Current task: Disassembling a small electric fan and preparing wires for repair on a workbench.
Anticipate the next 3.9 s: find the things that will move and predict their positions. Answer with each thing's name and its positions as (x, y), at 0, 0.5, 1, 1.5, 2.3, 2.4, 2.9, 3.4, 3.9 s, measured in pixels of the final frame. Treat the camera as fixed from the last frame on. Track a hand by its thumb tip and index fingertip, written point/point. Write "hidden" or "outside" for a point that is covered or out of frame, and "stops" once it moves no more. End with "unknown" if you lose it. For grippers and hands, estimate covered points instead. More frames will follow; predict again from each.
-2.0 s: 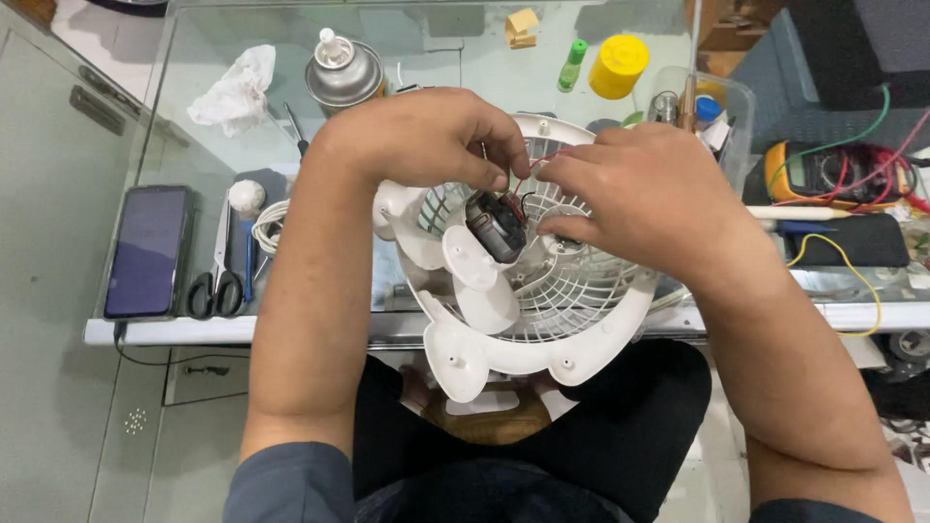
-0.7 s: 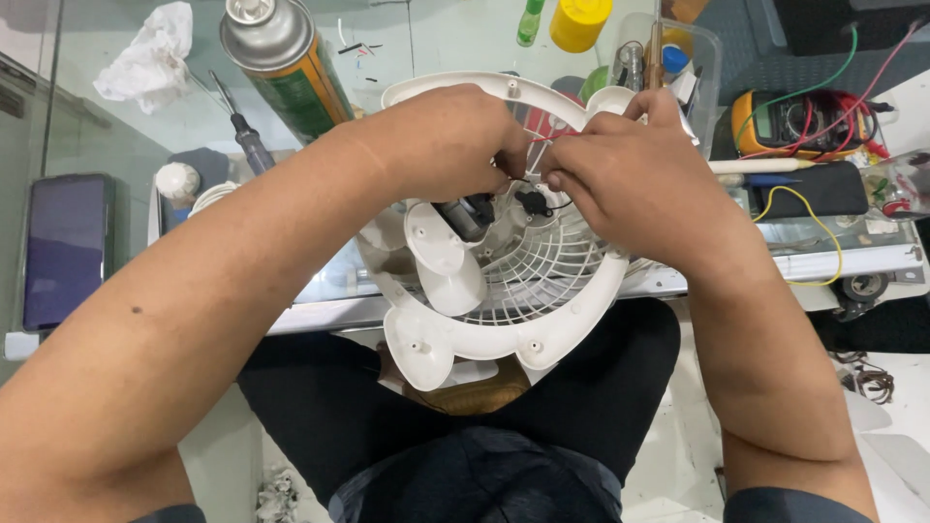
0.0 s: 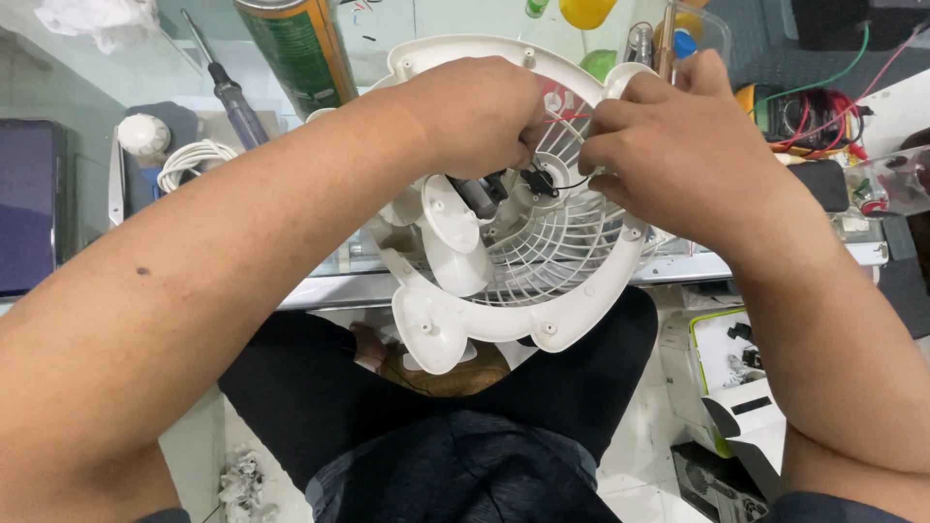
left hand: (510, 152)/(494, 160) (501, 145)/(518, 169) (515, 148)/(512, 164) (512, 143)/(496, 155) (509, 146)/(507, 165) (510, 142)/(499, 160) (509, 142)/(490, 152) (511, 142)/(500, 160) (504, 139)/(499, 161)
right hand: (596, 168)/(619, 178) (549, 180)/(555, 180) (558, 177)/(555, 175) (552, 186)/(553, 174) (551, 172)/(563, 170) (549, 172)/(562, 169) (549, 169)/(555, 172) (543, 149)/(555, 157) (557, 140)/(555, 156)

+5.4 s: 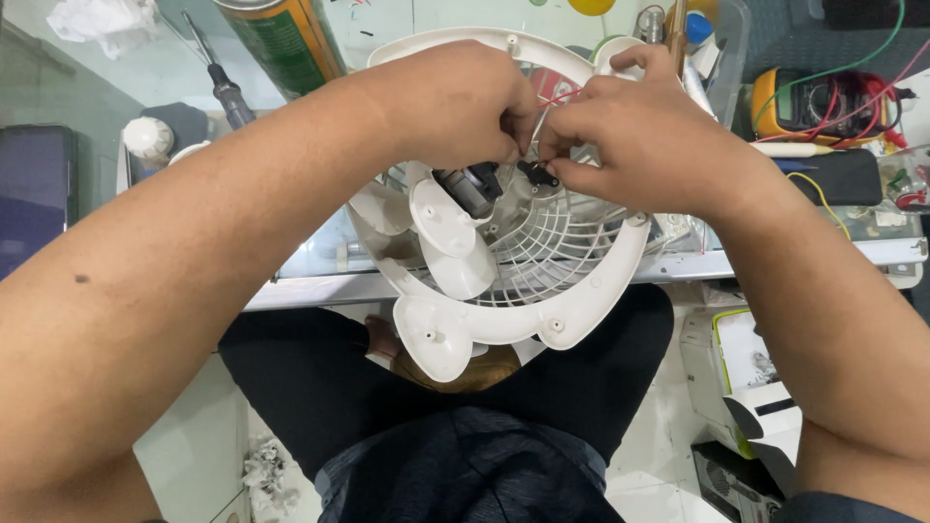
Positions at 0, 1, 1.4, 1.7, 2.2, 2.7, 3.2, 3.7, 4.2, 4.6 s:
white plastic fan housing with grille: (506, 189) (506, 189) (506, 189) (506, 189) (500, 187) (515, 182) (514, 195) (522, 203) (514, 189) (514, 178)
fan motor with white blades: (456, 206) (470, 202) (467, 204) (466, 204) (475, 211) (486, 191) (519, 214) (523, 223) (538, 174) (528, 167)
left hand: (502, 150)/(513, 157) (508, 142)/(516, 155) (519, 144)/(510, 150) (515, 141)/(506, 146) (533, 140)/(531, 129) (511, 104)/(516, 123) (495, 104)/(490, 145) (551, 212)/(499, 170) (543, 214)/(526, 113) (449, 173)/(491, 66)
right hand: (556, 164)/(554, 164) (561, 143)/(565, 163) (554, 150)/(549, 160) (553, 146)/(545, 164) (576, 150)/(564, 170) (574, 139)/(557, 165) (585, 136)/(607, 164) (567, 149)/(589, 184) (579, 151)/(566, 175) (580, 151)/(561, 172)

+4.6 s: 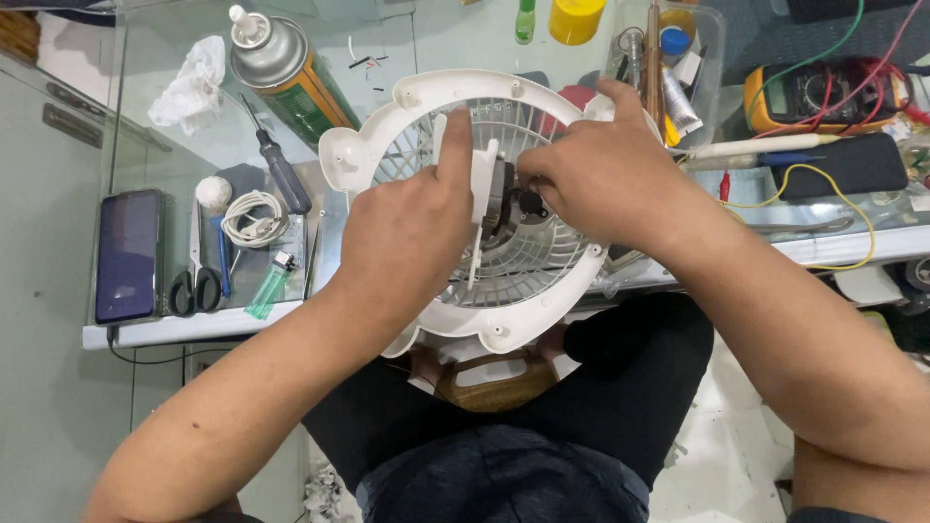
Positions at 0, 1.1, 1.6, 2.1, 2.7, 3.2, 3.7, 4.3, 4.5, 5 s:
white plastic fan housing with grille: (487, 203) (487, 203) (487, 203) (487, 203) (487, 203) (487, 203) (475, 195) (451, 139) (449, 130) (457, 143)
fan motor with white blades: (487, 192) (420, 163) (191, 95) outside (96, 60) (156, 45) (238, 77) stops
left hand: (433, 204)/(454, 113) (357, 119)/(358, 71) (44, 93)/(96, 93) (19, 145)/(19, 121) (142, 111)/(133, 91) (182, 151)/(181, 154) unknown
right hand: (549, 174)/(539, 194) (542, 155)/(522, 118) (584, 157)/(588, 56) (657, 313)/(687, 217) (661, 368)/(702, 281) (614, 348)/(627, 277) (574, 346)/(569, 282) (581, 202)/(574, 188) (595, 175)/(581, 169) (607, 288)/(592, 254)

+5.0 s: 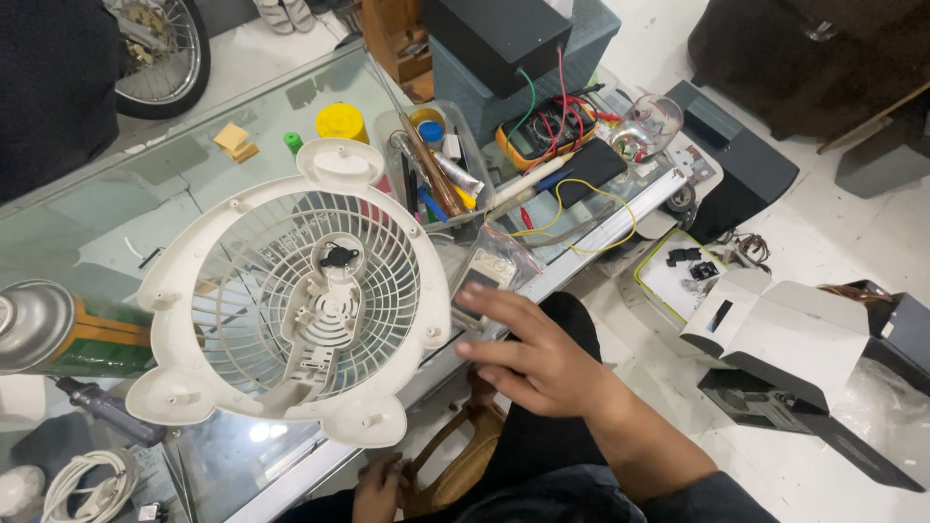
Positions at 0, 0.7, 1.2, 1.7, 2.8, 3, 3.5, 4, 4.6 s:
clear zip bag with small device: (491, 272) (491, 272) (491, 272) (476, 295) (463, 300) stops
yellow wire with red clip: (589, 198) (589, 198) (589, 198) (589, 198) (552, 226) (538, 218) (509, 257) stops
flat gray metal strip: (574, 228) (557, 245) (559, 252) (518, 266) stops
right hand: (485, 364)/(458, 347) (574, 247)/(567, 240) (581, 235)/(569, 230) (500, 327)/(484, 309) (557, 250)/(548, 248) (563, 230)/(536, 233) (432, 186)/(445, 156) (425, 179)/(417, 128) (432, 162)/(436, 129)

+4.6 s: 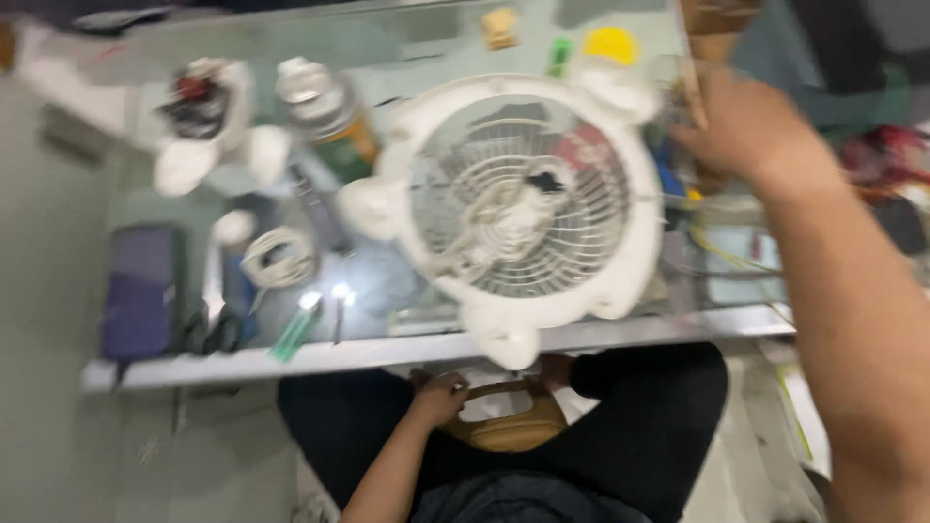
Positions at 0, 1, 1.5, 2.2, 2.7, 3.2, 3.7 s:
coiled white power cord: (279, 261) (270, 268) (318, 327) (466, 440) (486, 442) (492, 440) (486, 421)
left hand: (465, 389)/(466, 387) (253, 297)/(274, 267) (305, 362)/(277, 306) (431, 442)/(450, 397) (460, 438)/(463, 426) (479, 419)/(482, 418) (472, 407)/(482, 407)
right hand: (676, 132)/(701, 98) (630, 461)/(624, 459) (497, 466)/(476, 447) (496, 461)/(489, 391) (514, 415)/(510, 407) (519, 417)/(496, 388) (502, 390)/(512, 385)

